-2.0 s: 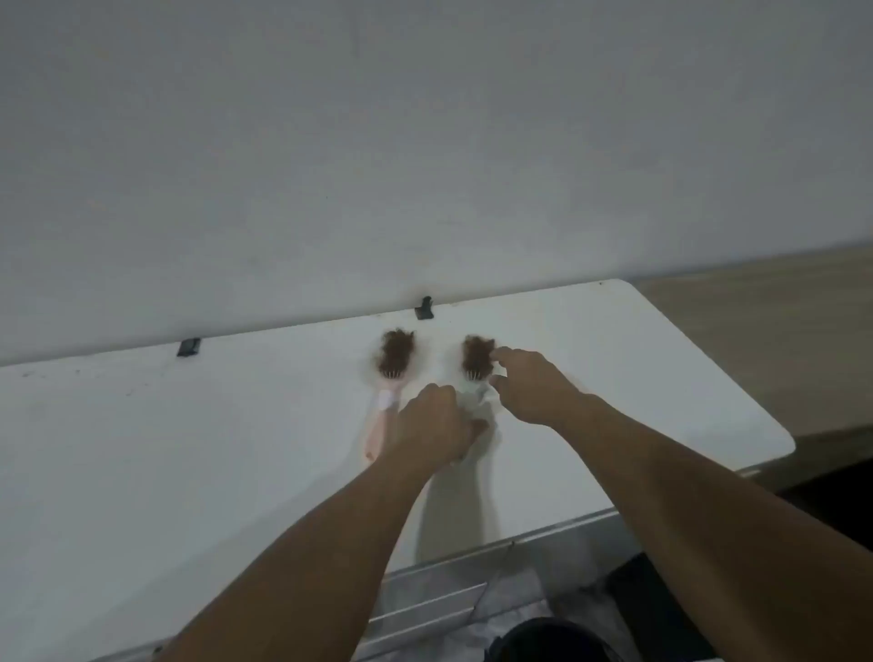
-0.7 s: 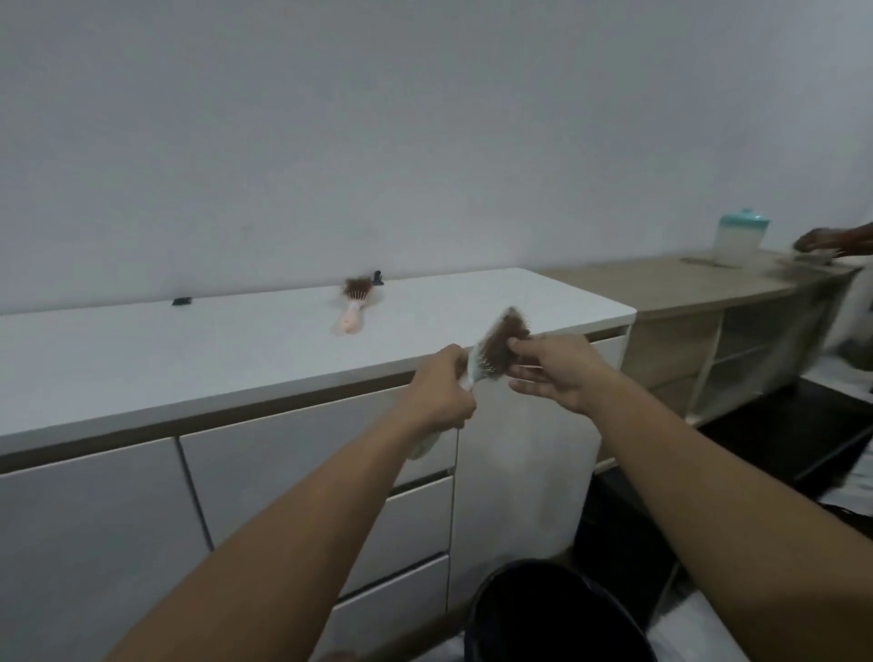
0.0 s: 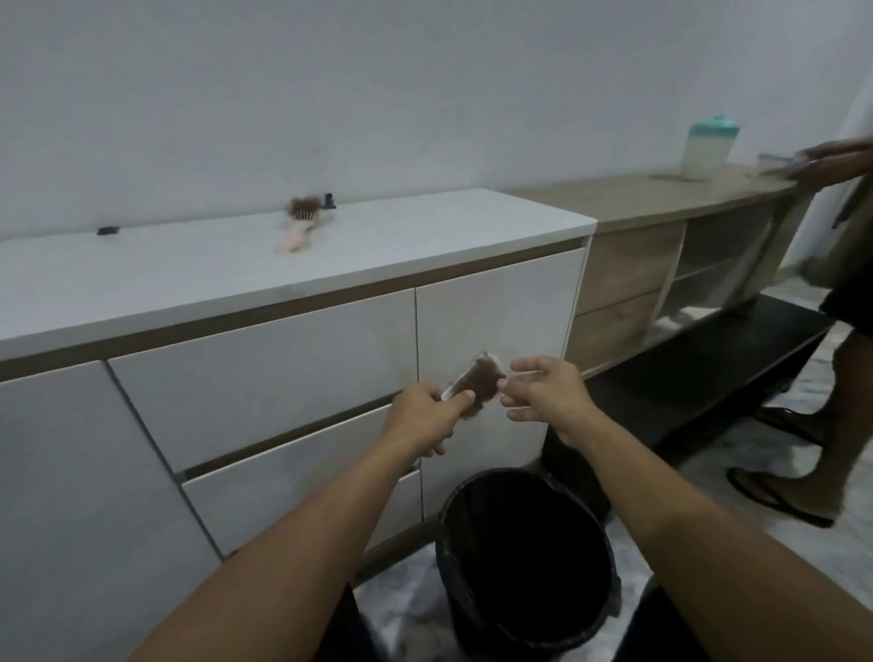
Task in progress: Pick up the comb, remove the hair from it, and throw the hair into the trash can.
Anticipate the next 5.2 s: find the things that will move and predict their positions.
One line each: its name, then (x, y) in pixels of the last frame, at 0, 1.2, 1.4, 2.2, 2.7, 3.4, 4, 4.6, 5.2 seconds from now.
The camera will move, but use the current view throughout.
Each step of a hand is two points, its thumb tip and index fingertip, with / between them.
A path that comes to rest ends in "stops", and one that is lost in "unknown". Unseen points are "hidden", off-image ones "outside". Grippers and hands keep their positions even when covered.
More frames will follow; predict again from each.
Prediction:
light blue hairbrush: (454, 392) (484, 494) (483, 492) (472, 490) (476, 490) (472, 491) (471, 482) (480, 468) (482, 469)
clump of brown hair: (477, 384) (505, 497) (507, 487) (503, 475) (503, 474) (499, 465) (496, 452) (506, 446) (517, 446)
left hand: (471, 390)/(454, 412) (495, 493)/(481, 518) (494, 490)/(480, 515) (485, 486)/(476, 511) (483, 480)/(478, 504) (467, 491)/(472, 498) (466, 479)/(473, 489) (479, 463)/(482, 471) (483, 467)/(485, 476)
right hand: (500, 384)/(509, 370) (514, 479)/(504, 471) (532, 464)/(522, 459) (516, 483)/(508, 463) (529, 463)/(517, 458) (520, 466)/(512, 459) (513, 463)/(510, 459) (515, 460)/(519, 455) (517, 448)/(528, 443)

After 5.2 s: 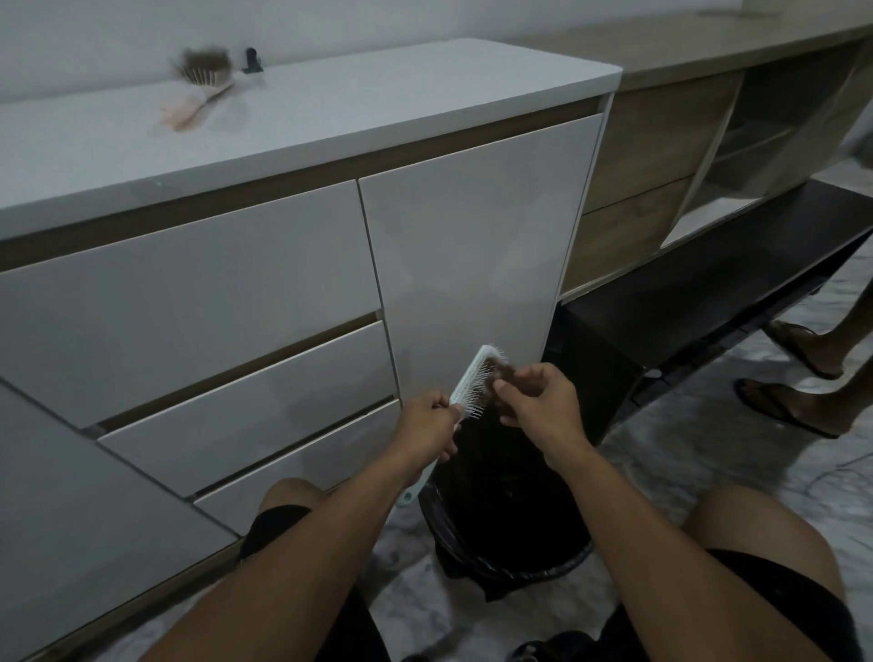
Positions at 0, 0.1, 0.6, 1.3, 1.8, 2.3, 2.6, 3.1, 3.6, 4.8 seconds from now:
light blue hairbrush: (456, 408) (459, 411) (450, 401) (459, 421) (466, 423) (463, 418) (451, 420) (456, 424) (477, 422) (488, 430)
clump of brown hair: (498, 379) (508, 379) (511, 381) (514, 385) (505, 400) (499, 401) (531, 401) hidden hidden hidden
left hand: (457, 405)/(457, 417) (460, 406)/(462, 418) (451, 397)/(450, 413) (469, 418)/(463, 429) (471, 419)/(471, 428) (459, 425)/(470, 421) (449, 429)/(454, 422) (461, 432)/(460, 428) (481, 439)/(482, 427) (475, 441)/(483, 419)
right hand: (497, 383)/(512, 376) (496, 388)/(515, 365) (534, 387)/(532, 379) (511, 388)/(509, 377) (499, 400)/(504, 384) (492, 416)/(491, 398) (531, 411)/(528, 400) (527, 407)/(536, 402) (486, 404)/(495, 395) (536, 381)/(540, 381)

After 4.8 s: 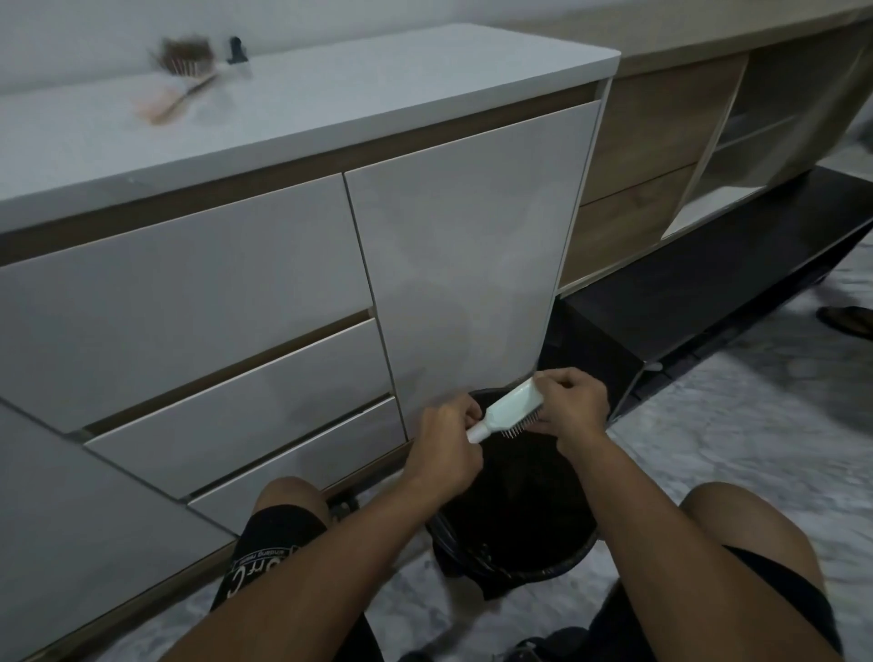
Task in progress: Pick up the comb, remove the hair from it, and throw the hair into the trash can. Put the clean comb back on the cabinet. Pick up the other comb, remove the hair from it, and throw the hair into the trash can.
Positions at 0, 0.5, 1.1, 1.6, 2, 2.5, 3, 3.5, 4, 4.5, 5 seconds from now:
light blue hairbrush: (483, 430) (481, 420) (471, 403) (461, 397) (443, 392) (381, 232) (159, 17) (45, 72) (75, 88) (74, 105) (74, 105)
pink hairbrush: (180, 86) (180, 86) (180, 86) (180, 86) (180, 86) (180, 86) (180, 86) (180, 86) (171, 91) (158, 84) (131, 63)
clump of brown hair: (187, 55) (187, 55) (187, 55) (187, 55) (187, 55) (187, 55) (187, 55) (187, 55) (192, 68) (193, 65) outside
left hand: (469, 441)/(477, 418) (478, 432)/(479, 425) (466, 410)/(471, 420) (452, 410)/(459, 416) (429, 405)/(435, 408) (382, 255)/(370, 221) (142, 16)/(126, 12) (34, 85)/(35, 96) (55, 97)/(35, 88) (147, 78)/(110, 110) (170, 127)/(165, 93)
right hand: (532, 378)/(537, 379) (522, 371)/(524, 367) (481, 397)/(511, 364) (503, 345)/(514, 351) (502, 333)/(506, 335) (433, 153)/(445, 140) outside (137, 40)/(130, 24) (179, 69)/(159, 68) (199, 68)/(182, 64) (171, 19)/outside

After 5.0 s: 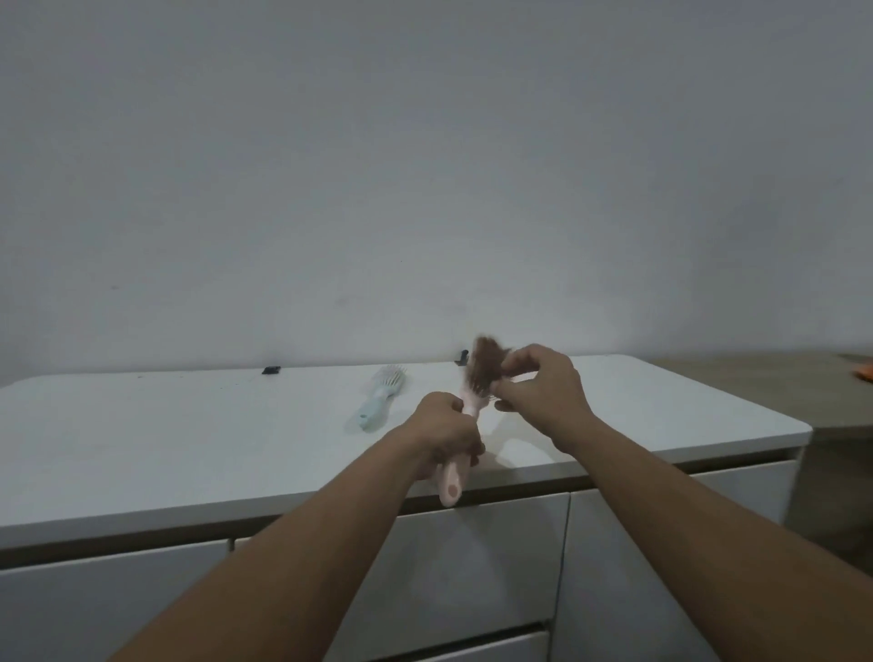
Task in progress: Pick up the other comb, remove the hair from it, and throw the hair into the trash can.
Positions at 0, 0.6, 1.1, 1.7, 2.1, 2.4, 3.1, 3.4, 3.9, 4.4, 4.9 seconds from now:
pink hairbrush: (469, 412) (516, 485) (548, 635) outside outside outside outside outside outside outside outside
clump of brown hair: (484, 363) (541, 413) (590, 582) outside outside outside outside outside outside outside outside
left hand: (473, 450)/(473, 425) (555, 430)/(542, 471) (581, 603)/(574, 648) outside outside outside outside outside outside outside outside
right hand: (497, 389)/(503, 372) (571, 416)/(574, 417) (642, 575)/(648, 577) outside outside outside outside outside outside outside outside

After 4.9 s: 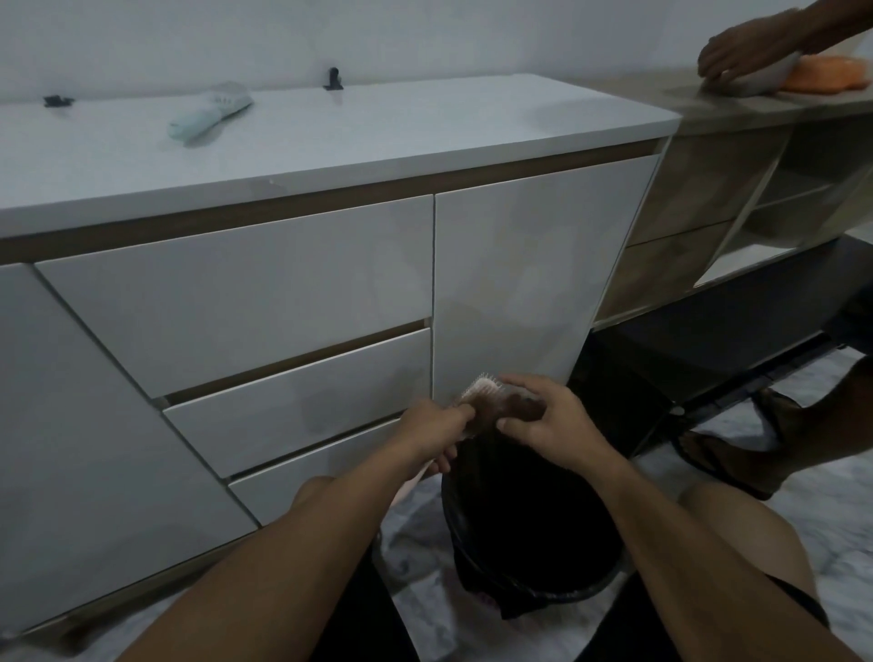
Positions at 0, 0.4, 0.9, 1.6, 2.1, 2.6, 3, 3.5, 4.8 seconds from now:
pink hairbrush: (447, 430) (455, 432) (457, 427) (445, 426) (455, 424) (455, 421) (459, 422) (458, 422) (466, 419)
left hand: (472, 411)/(462, 441) (475, 420)/(468, 445) (481, 402)/(466, 440) (460, 408)/(457, 430) (470, 412)/(470, 433) (469, 404)/(467, 429) (471, 420)/(472, 429) (465, 424)/(468, 434) (462, 417)/(478, 418)
right hand: (500, 422)/(498, 383) (514, 406)/(507, 394) (512, 403)/(514, 398) (530, 402)/(522, 396) (503, 407)/(498, 397) (495, 423)/(487, 390) (498, 427)/(493, 385) (511, 427)/(496, 391) (504, 418)/(513, 401)

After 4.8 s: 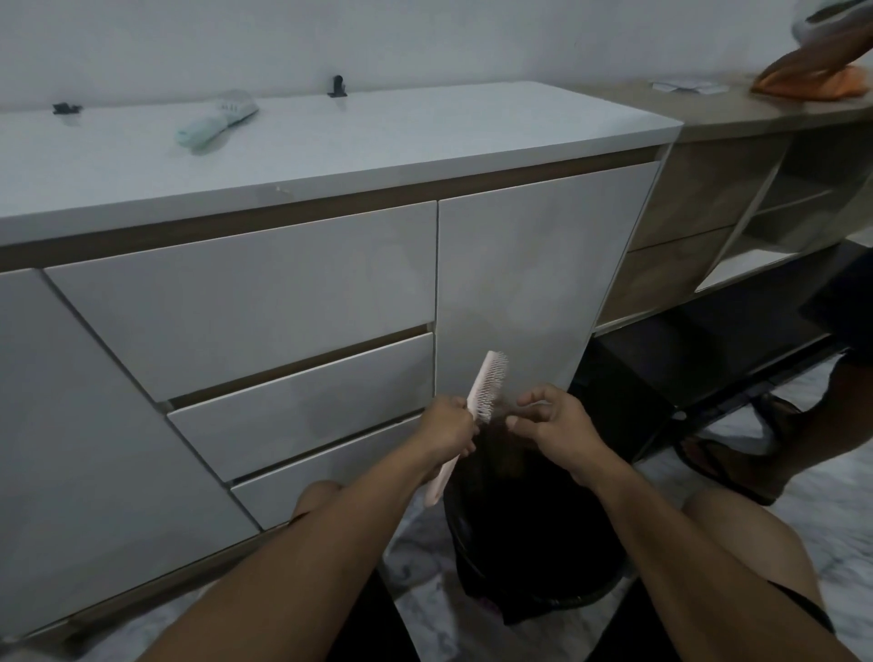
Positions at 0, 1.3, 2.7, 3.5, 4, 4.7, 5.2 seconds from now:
pink hairbrush: (469, 423) (491, 434) (500, 436) (487, 440) (506, 433) (505, 432) (481, 436)
left hand: (464, 421)/(481, 423) (492, 432)/(495, 427) (499, 449)/(490, 425) (478, 449)/(482, 445) (504, 432)/(507, 445) (509, 436)/(510, 449) (479, 446)/(475, 435)
right hand: (507, 423)/(516, 406) (554, 469)/(546, 452) (519, 453)/(512, 422) (564, 450)/(545, 407) (543, 401)/(557, 383) (574, 392)/(572, 394) (597, 385)/(596, 384)

